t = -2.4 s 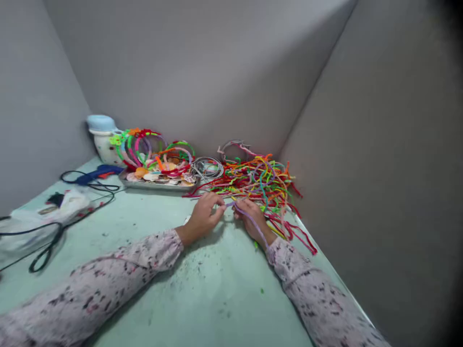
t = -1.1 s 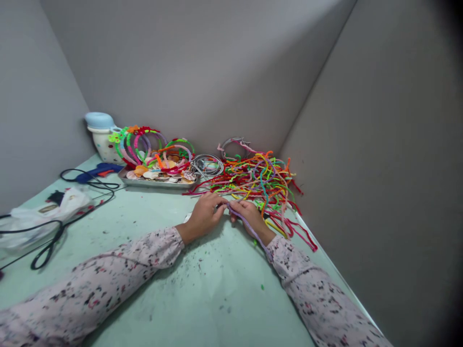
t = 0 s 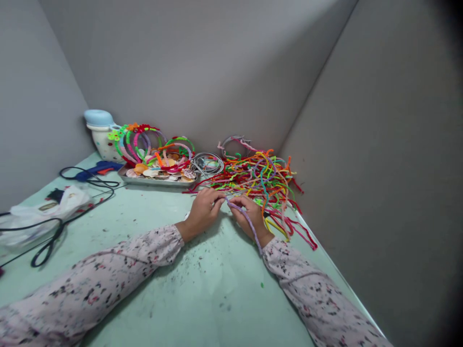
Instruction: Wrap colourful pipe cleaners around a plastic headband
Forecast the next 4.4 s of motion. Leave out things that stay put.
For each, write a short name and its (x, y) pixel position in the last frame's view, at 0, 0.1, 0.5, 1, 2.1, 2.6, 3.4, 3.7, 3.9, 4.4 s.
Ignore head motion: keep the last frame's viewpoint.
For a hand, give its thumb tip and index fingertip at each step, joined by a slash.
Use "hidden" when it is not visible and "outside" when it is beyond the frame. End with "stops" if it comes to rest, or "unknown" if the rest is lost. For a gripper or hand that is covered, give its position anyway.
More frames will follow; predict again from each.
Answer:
purple pipe cleaner: (245, 214) (245, 214) (244, 214) (242, 213) (250, 197) (247, 190) (244, 189) (243, 186) stops

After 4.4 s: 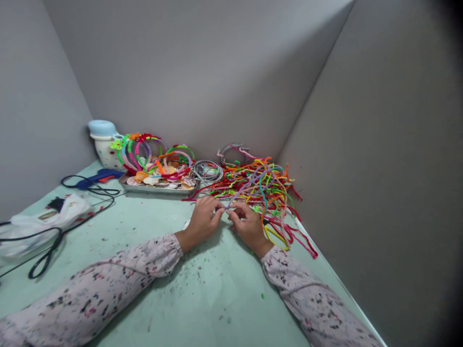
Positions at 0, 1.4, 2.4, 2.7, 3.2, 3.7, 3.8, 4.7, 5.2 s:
purple pipe cleaner: (240, 191) (230, 198) (227, 206) stops
right hand: (229, 212)/(231, 208) (229, 212)/(227, 210) (230, 210)/(227, 209) (230, 211)/(227, 211) (230, 210)/(228, 210) (232, 208)/(230, 206) (234, 207)/(231, 205) (236, 207)/(234, 201) (235, 209)/(233, 198)

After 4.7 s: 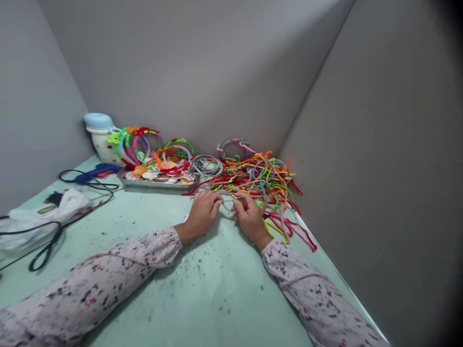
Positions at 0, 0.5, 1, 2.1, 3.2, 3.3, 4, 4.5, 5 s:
purple pipe cleaner: (226, 201) (226, 201) (229, 200) (239, 218) (239, 223) (239, 225) (241, 223) (242, 218) (244, 205)
left hand: (222, 201)/(223, 204) (222, 200)/(222, 203) (215, 193)/(217, 195) (225, 202)/(225, 204) stops
right hand: (236, 201)/(234, 195) (235, 203)/(233, 193) (232, 209)/(230, 202) (232, 206)/(228, 205) (232, 204)/(231, 200) (232, 204)/(232, 200) (231, 204)/(231, 201) stops

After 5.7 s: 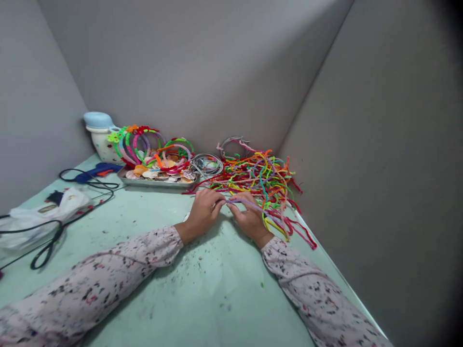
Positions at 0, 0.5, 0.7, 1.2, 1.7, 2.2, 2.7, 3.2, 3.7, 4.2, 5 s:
purple pipe cleaner: (246, 201) (245, 196) (244, 195) (244, 194) (243, 189) (242, 187) (241, 185) (240, 184) (233, 180) (233, 182) (233, 186)

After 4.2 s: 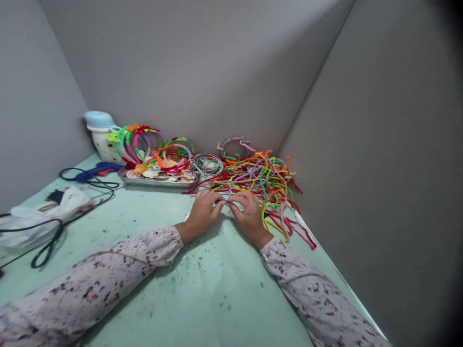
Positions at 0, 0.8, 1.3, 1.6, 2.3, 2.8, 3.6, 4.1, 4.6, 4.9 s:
purple pipe cleaner: (233, 182) (233, 185) (229, 191) (228, 193) (227, 199) stops

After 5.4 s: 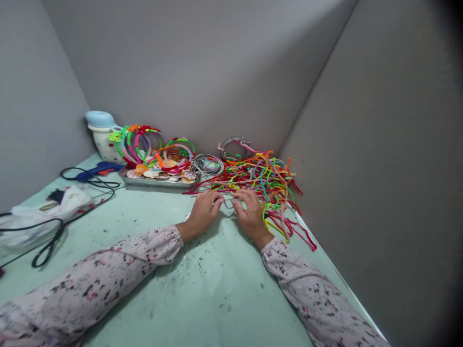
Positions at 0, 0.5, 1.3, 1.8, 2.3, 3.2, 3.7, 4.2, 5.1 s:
purple pipe cleaner: (227, 202) (229, 197) (244, 206) (240, 217) (241, 223) (241, 224) (241, 225) (243, 215) (241, 203)

